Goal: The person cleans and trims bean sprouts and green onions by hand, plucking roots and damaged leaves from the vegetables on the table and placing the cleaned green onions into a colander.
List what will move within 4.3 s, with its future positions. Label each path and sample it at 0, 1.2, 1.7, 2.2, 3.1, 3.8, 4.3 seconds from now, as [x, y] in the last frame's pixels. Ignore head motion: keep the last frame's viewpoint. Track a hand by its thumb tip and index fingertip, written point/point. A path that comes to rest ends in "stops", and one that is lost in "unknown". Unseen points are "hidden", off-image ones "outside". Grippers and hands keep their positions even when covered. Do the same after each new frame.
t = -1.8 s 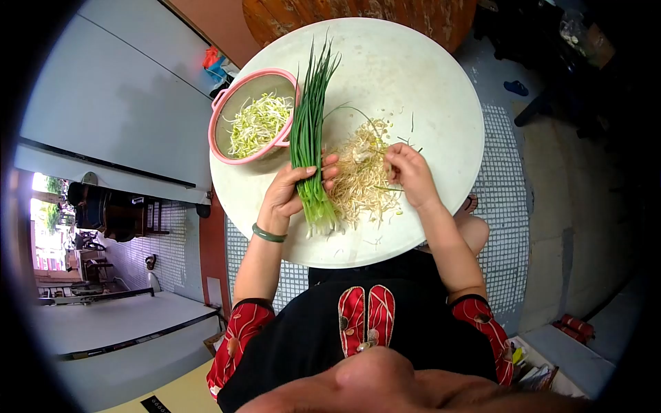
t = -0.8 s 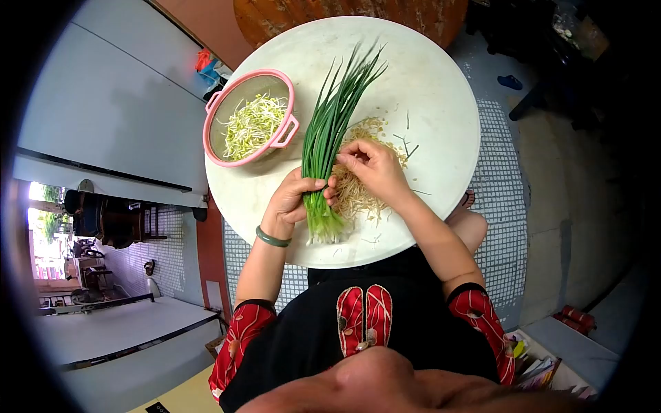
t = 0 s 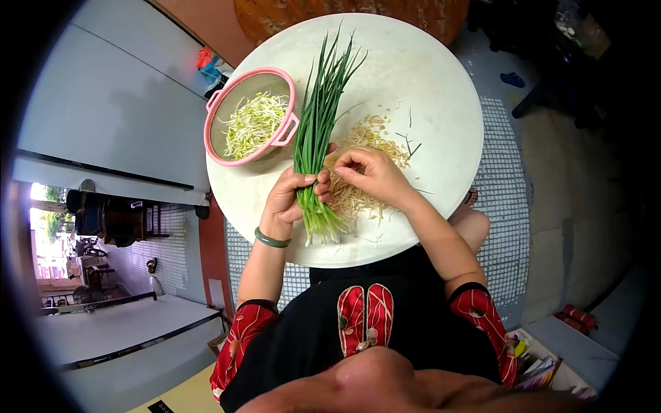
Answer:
bunch of green onions: [315, 141] [317, 147] [311, 144] [312, 140] [326, 158] [326, 180] [326, 185]
left hand: [312, 180]/[331, 147] [312, 188]/[333, 158] [300, 202]/[324, 169] [285, 212]/[321, 182] [288, 203]/[300, 171] [295, 192]/[304, 168] [294, 193]/[302, 171]
right hand: [339, 170]/[342, 167] [364, 145]/[355, 140] [392, 122]/[392, 118] [394, 97]/[394, 94] [456, 100]/[454, 97] [419, 127]/[419, 123] [406, 139]/[406, 134]

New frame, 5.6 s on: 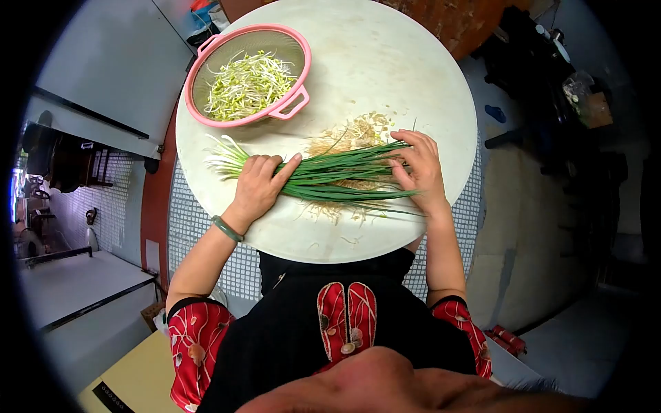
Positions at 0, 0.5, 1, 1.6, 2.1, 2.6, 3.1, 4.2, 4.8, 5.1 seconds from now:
bunch of green onions: [315, 173] [314, 171] [310, 166] [311, 160] [309, 158] [304, 152] [289, 132] [281, 123] [195, 118] [207, 104]
left hand: [280, 176]/[299, 154] [277, 173]/[295, 149] [274, 171]/[290, 145] [273, 170]/[290, 143] [273, 170]/[290, 143] [270, 167]/[282, 140] [254, 164]/[259, 131] [265, 173]/[268, 139] [188, 103]/[208, 85] [198, 96]/[226, 84]
right hand: [394, 161]/[395, 155] [426, 145]/[426, 143] [387, 149]/[388, 137] [404, 154]/[397, 137] [405, 147]/[404, 145] [418, 141]/[418, 133] [395, 165]/[396, 163] [367, 197]/[365, 192] [374, 195]/[371, 191] [374, 194]/[371, 190]

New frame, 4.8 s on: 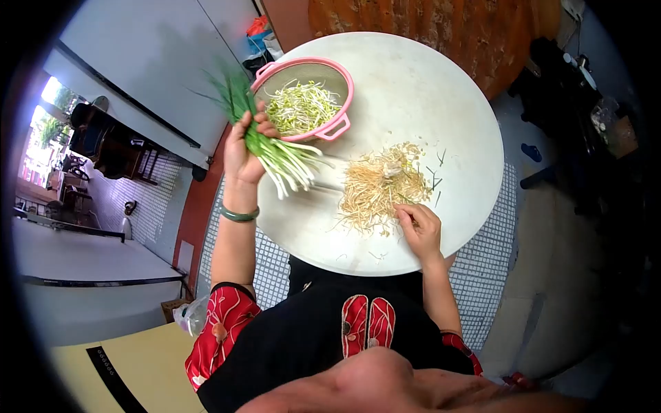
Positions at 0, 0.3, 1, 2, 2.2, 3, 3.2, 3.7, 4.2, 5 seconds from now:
bunch of green onions: [253, 129] [264, 119] [263, 73] [315, 98] stops
left hand: [250, 114]/[267, 102] [259, 110]/[283, 103] [272, 76]/[276, 73] [284, 91]/[286, 78] [268, 97]/[262, 93] [236, 113]/[230, 117] [248, 130]/[243, 125] [247, 125]/[249, 128] [240, 134]/[244, 136] [248, 125]/[253, 123]
right hand: [401, 212]/[399, 208] [401, 211]/[399, 208] [402, 212]/[400, 208] [403, 209]/[400, 205] [402, 208]/[400, 204] [401, 208]/[399, 203] [401, 207]/[398, 203] [323, 134]/[319, 129] [267, 127]/[268, 119] [265, 129]/[268, 120]

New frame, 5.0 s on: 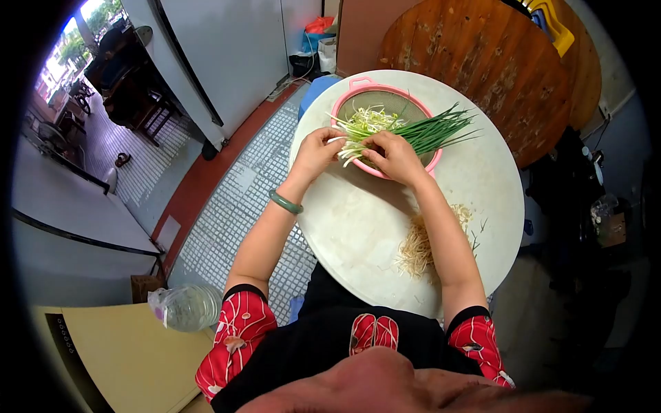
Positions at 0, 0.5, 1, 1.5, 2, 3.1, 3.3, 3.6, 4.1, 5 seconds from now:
left hand: [344, 139]/[346, 138] [339, 141]/[339, 139] [300, 138]/[308, 142] [339, 155]/[345, 161] [302, 146]/[310, 159] [344, 155]/[344, 154] [310, 150]/[318, 154] [344, 154]/[343, 155] [315, 150]/[321, 155] [321, 151]/[327, 154]

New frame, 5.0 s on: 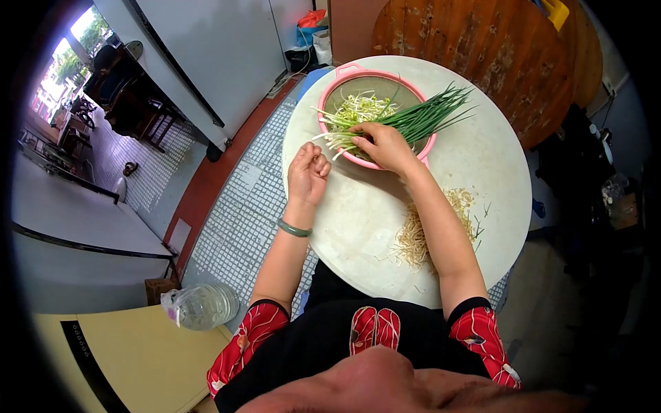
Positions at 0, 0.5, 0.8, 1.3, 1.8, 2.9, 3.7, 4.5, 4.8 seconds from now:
left hand: [307, 144]/[314, 146] [319, 141]/[323, 132] [322, 140]/[321, 141] [307, 145]/[316, 151] [315, 146]/[323, 149] [317, 112]/[316, 111] [321, 107]/[323, 106] [315, 107]/[315, 107] [320, 111]/[316, 110]

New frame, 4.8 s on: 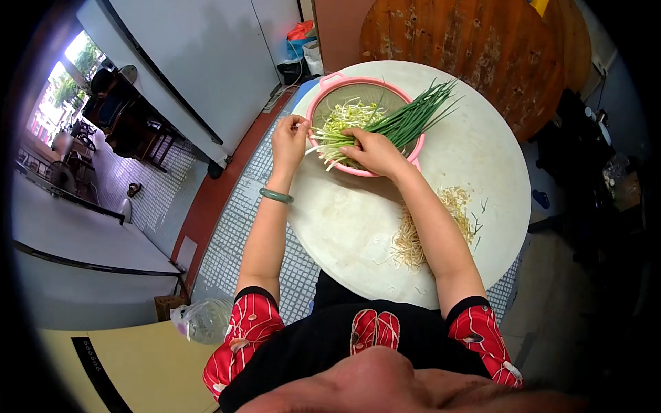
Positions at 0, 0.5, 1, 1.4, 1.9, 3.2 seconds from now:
left hand: [307, 122]/[303, 122] [279, 120]/[282, 125] [304, 124]/[303, 130] [265, 125]/[273, 136] [305, 123]/[300, 127] [341, 191]/[350, 190]
right hand: [343, 151]/[346, 135] [343, 151]/[346, 136] [343, 150]/[345, 135] [343, 151]/[345, 136] [343, 151]/[345, 136] [496, 203]/[497, 198]

